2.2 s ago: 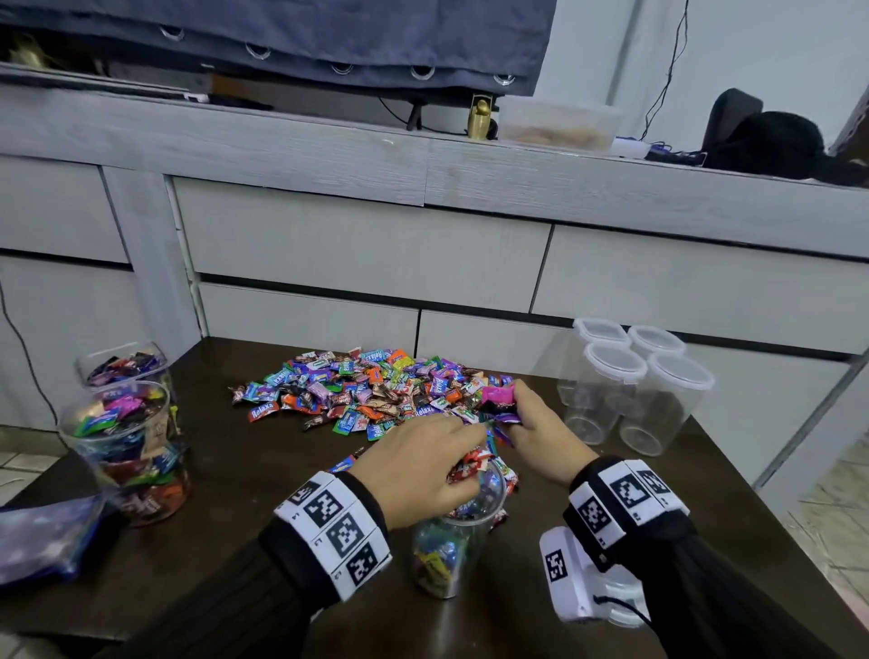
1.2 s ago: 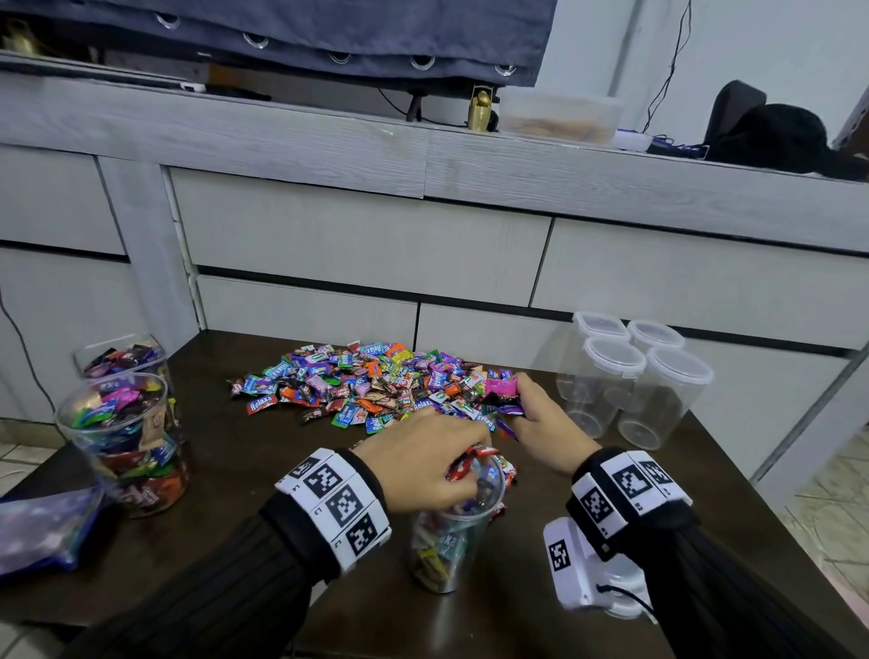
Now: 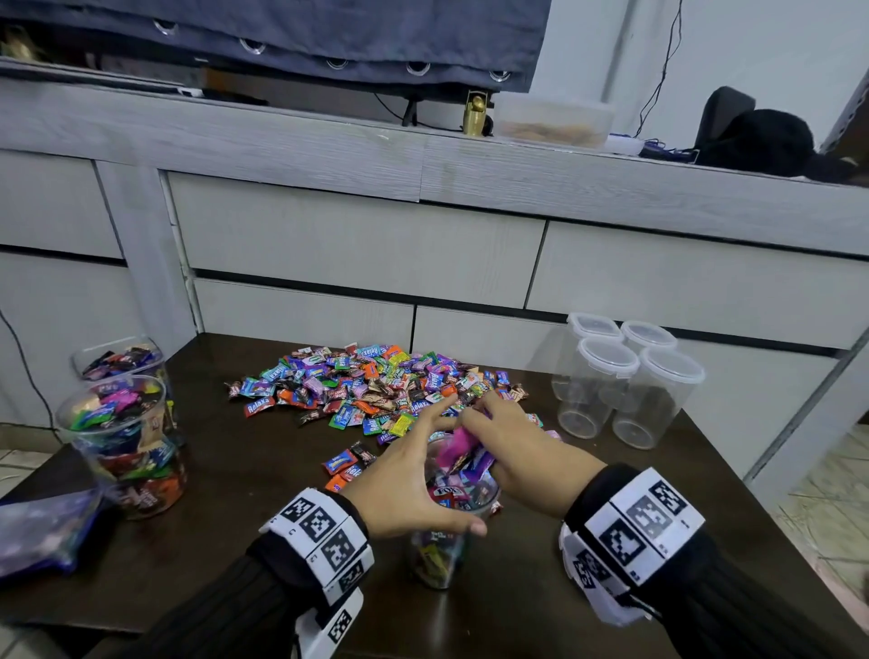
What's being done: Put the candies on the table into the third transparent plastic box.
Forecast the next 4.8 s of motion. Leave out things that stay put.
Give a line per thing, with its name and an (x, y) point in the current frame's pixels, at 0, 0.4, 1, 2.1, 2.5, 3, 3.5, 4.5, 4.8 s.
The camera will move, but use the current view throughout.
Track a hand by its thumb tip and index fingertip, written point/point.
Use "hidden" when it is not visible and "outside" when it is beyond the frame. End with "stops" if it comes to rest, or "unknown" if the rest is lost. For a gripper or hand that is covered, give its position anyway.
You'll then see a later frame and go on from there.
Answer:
clear round plastic box: (444, 537) (443, 537) (443, 536) (423, 514) stops
handful of wrapped candies: (460, 451) (459, 469) (454, 464) (425, 474) stops
handful of wrapped candies: hidden hidden hidden hidden hidden hidden hidden (392, 359) (425, 346)
left hand: (484, 532)/(459, 390) (488, 528)/(465, 400) (484, 523)/(472, 417) (383, 465)/(352, 415) (394, 508)/(367, 432) (410, 470)/(401, 411) (410, 454)/(406, 421) (403, 369)/(383, 370) (440, 363)/(421, 374)
right hand: (487, 448)/(457, 430) (474, 460)/(432, 442) (455, 472)/(434, 448) (466, 503)/(527, 453) (432, 440)/(466, 426) (413, 467)/(439, 406) (420, 452)/(425, 421) (470, 398)/(473, 390) (467, 383)/(474, 378)

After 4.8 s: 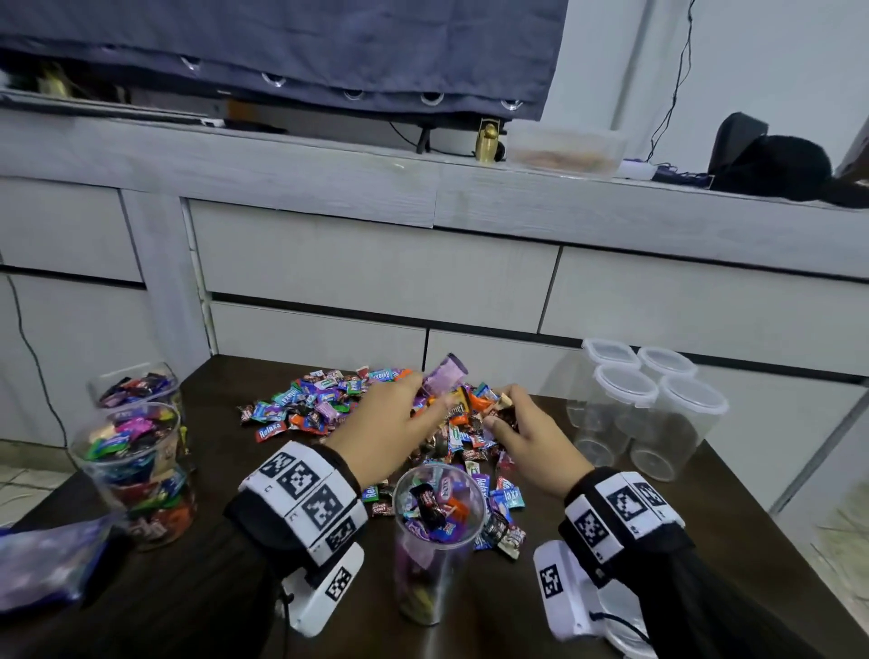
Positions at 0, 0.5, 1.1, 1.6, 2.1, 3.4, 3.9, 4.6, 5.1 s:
handful of wrapped candies: (441, 379) (452, 478) (459, 495) (444, 520) (444, 520) hidden hidden hidden hidden
handful of wrapped candies: (489, 404) (486, 419) (480, 419) (485, 414) (497, 404) (439, 488) (435, 508) (426, 514) (434, 507)
left hand: (456, 395)/(436, 405) (455, 482)/(427, 470) (479, 502)/(447, 476) (489, 432)/(485, 465) (472, 446)/(465, 425) (466, 543)/(450, 430) (459, 560)/(445, 439) (453, 553)/(438, 437) (453, 559)/(435, 444)
right hand: (483, 415)/(490, 410) (486, 427)/(492, 419) (478, 430)/(484, 422) (481, 422)/(485, 413) (487, 409)/(492, 403) (439, 502)/(422, 457) (438, 479)/(432, 463) (413, 494)/(416, 492) (422, 476)/(425, 474)

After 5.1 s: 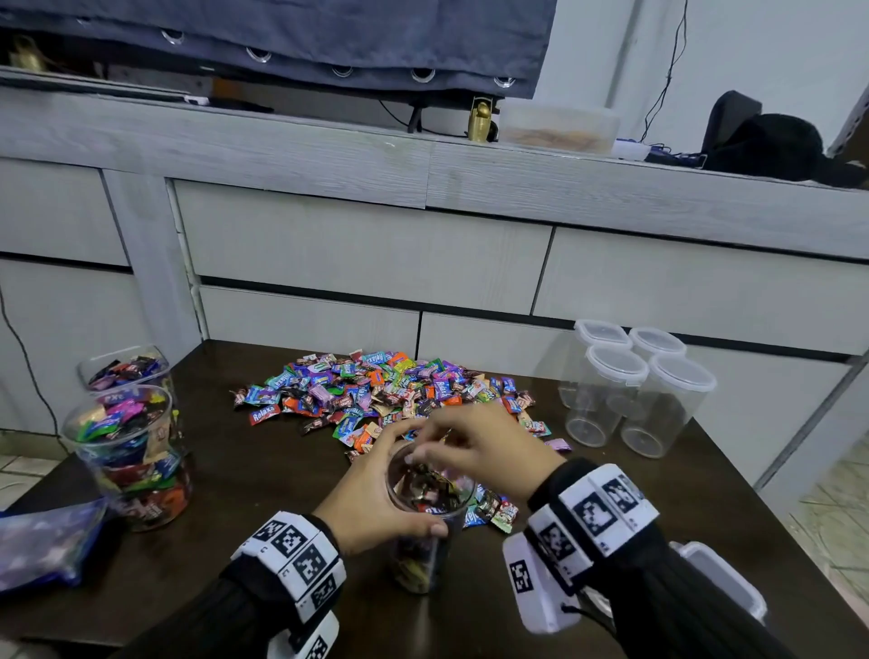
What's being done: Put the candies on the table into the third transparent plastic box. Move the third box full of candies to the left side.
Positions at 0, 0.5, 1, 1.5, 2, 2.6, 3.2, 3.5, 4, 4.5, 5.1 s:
clear round plastic box: (425, 523) (426, 514) (424, 512) (425, 515) (425, 525) (425, 526) (429, 511) (364, 516) (216, 512) (186, 514) (173, 488)
handful of wrapped candies: (490, 510) (490, 477) (483, 457) (497, 422) (432, 472) (425, 478) (435, 472) (366, 481) hidden hidden (163, 450)
left hand: (447, 532)/(429, 422) (450, 530)/(434, 440) (445, 526)/(433, 440) (451, 522)/(438, 438) (450, 523)/(436, 439) (448, 525)/(436, 441) (449, 522)/(451, 409) (382, 512)/(402, 438) (276, 488)/(251, 413) (223, 495)/(234, 419) (442, 558)/(444, 513)
right hand: (416, 453)/(420, 451) (458, 519)/(507, 464) (483, 488)/(478, 482) (497, 430)/(484, 415) (443, 482)/(404, 456) (412, 485)/(416, 455) (482, 445)/(476, 445) (502, 545)/(516, 501) (501, 548)/(516, 497) (504, 548)/(517, 499) (544, 450)/(544, 439)

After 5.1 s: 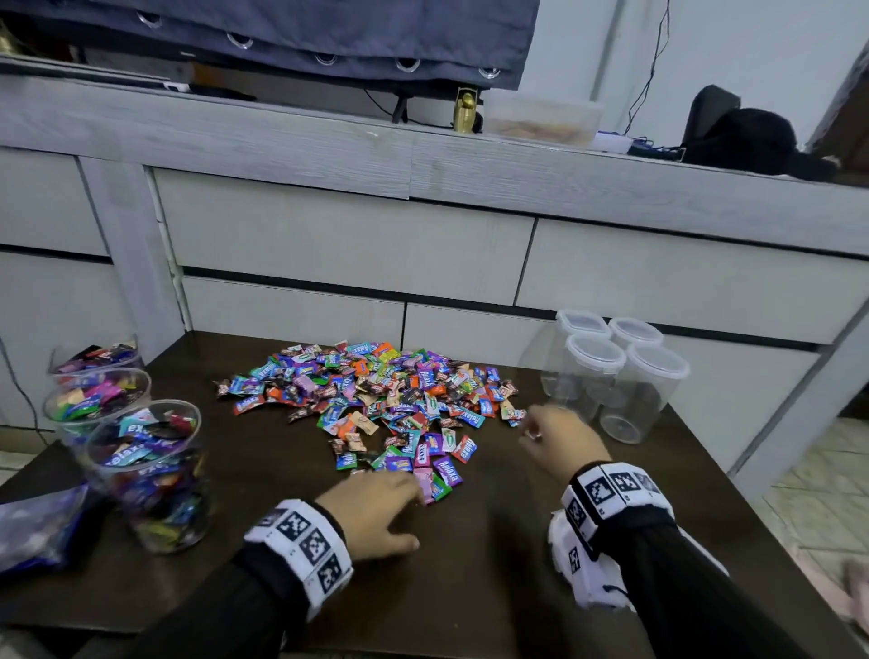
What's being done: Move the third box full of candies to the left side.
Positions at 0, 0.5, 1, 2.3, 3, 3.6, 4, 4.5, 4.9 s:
clear round plastic box: (582, 383) (573, 394) (561, 416) (411, 514) (411, 510) (413, 522) (416, 524) (414, 523) (418, 511)
round clip-on plastic lid: (596, 351) (586, 347) (570, 372) (418, 461) (418, 456) (422, 466) (422, 474) (410, 439) (493, 447)
left hand: (423, 539)/(425, 498) (429, 576)/(438, 519) (427, 578)/(435, 520) (421, 534)/(416, 433) (426, 526)/(413, 430) (426, 538)/(420, 442) (416, 544)/(421, 447) (426, 542)/(422, 455) (427, 544)/(422, 449)
right hand: (523, 436)/(523, 425) (573, 379)/(589, 341) (560, 401)/(570, 361) (442, 408)/(459, 458) (433, 454)/(461, 493) (428, 405)/(451, 424) (406, 410)/(423, 434) (386, 456)/(382, 423) (447, 408)/(448, 402)

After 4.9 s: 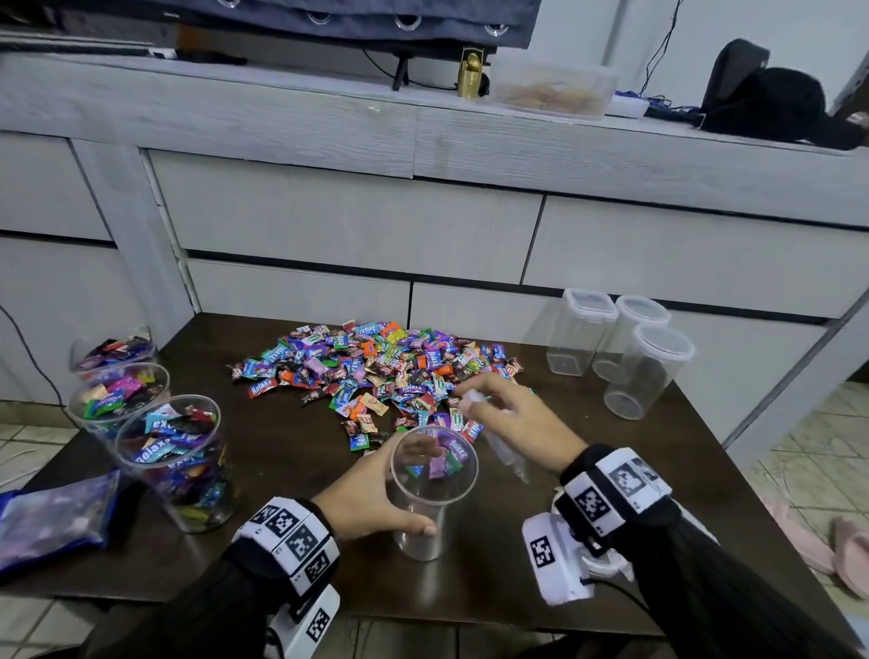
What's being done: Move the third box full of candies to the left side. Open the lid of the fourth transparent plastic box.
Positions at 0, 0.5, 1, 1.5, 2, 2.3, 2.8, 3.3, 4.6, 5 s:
round clip-on plastic lid: (500, 440) (586, 526) (602, 522) (618, 517) stops
handful of wrapped candies: hidden hidden hidden hidden hidden hidden hidden (384, 371) (455, 463) (455, 467)
handful of wrapped candies: hidden hidden hidden hidden hidden hidden hidden (454, 382) (481, 383) (476, 386)
left hand: (438, 527)/(431, 437) (438, 546)/(438, 448) (378, 444)/(373, 425) (408, 410)/(392, 408) (340, 365)/(302, 349) (402, 411)/(370, 361) (394, 392)/(389, 364) (392, 371)/(391, 373) (464, 472)/(468, 464) (466, 476)/(462, 462)
right hand: (456, 403)/(456, 395) (545, 521)/(575, 483) (474, 472)/(508, 427) (432, 439)/(451, 407) (444, 380)/(481, 357) (400, 418)/(420, 366) (422, 399)/(420, 377) (454, 383)/(455, 370) (476, 387)/(472, 377) (467, 389)/(465, 381)

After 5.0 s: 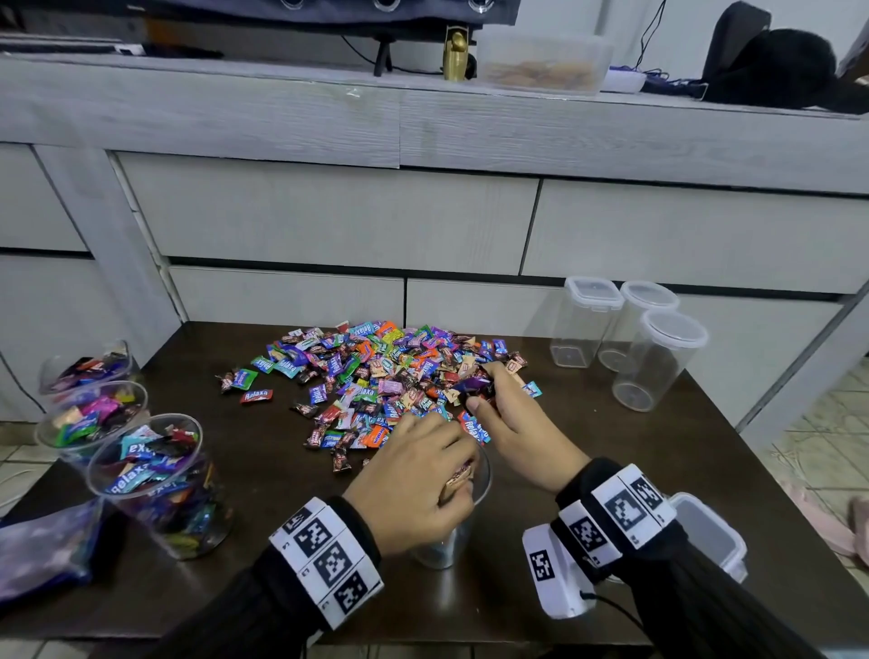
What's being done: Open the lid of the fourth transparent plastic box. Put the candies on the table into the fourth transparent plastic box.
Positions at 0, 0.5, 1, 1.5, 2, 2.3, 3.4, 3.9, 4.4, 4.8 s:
clear round plastic box: (447, 523) (447, 523) (436, 504) (434, 523) (434, 521) (444, 496) stops
handful of wrapped candies: (458, 478) (437, 545) (437, 545) hidden hidden hidden hidden hidden hidden hidden
handful of wrapped candies: (477, 387) (484, 388) (446, 412) (411, 463) (425, 473) (440, 506) stops
handful of wrapped candies: hidden hidden hidden hidden hidden hidden hidden (438, 388) (464, 396) (481, 386)
left hand: (470, 488)/(465, 472) (475, 479)/(476, 474) (460, 524)/(443, 386) (458, 519)/(447, 395) (460, 521)/(449, 399) (409, 424)/(408, 385) (416, 425)/(406, 374) (403, 396)/(397, 381) (395, 394)/(393, 382) (398, 365)/(397, 359)
right hand: (467, 393)/(464, 384) (471, 394)/(471, 384) (442, 419)/(433, 399) (422, 451)/(421, 457) (440, 462)/(421, 461) (482, 413)/(489, 377) (409, 419)/(412, 370) (432, 400)/(434, 384) (462, 400)/(453, 389) (473, 384)/(467, 372)

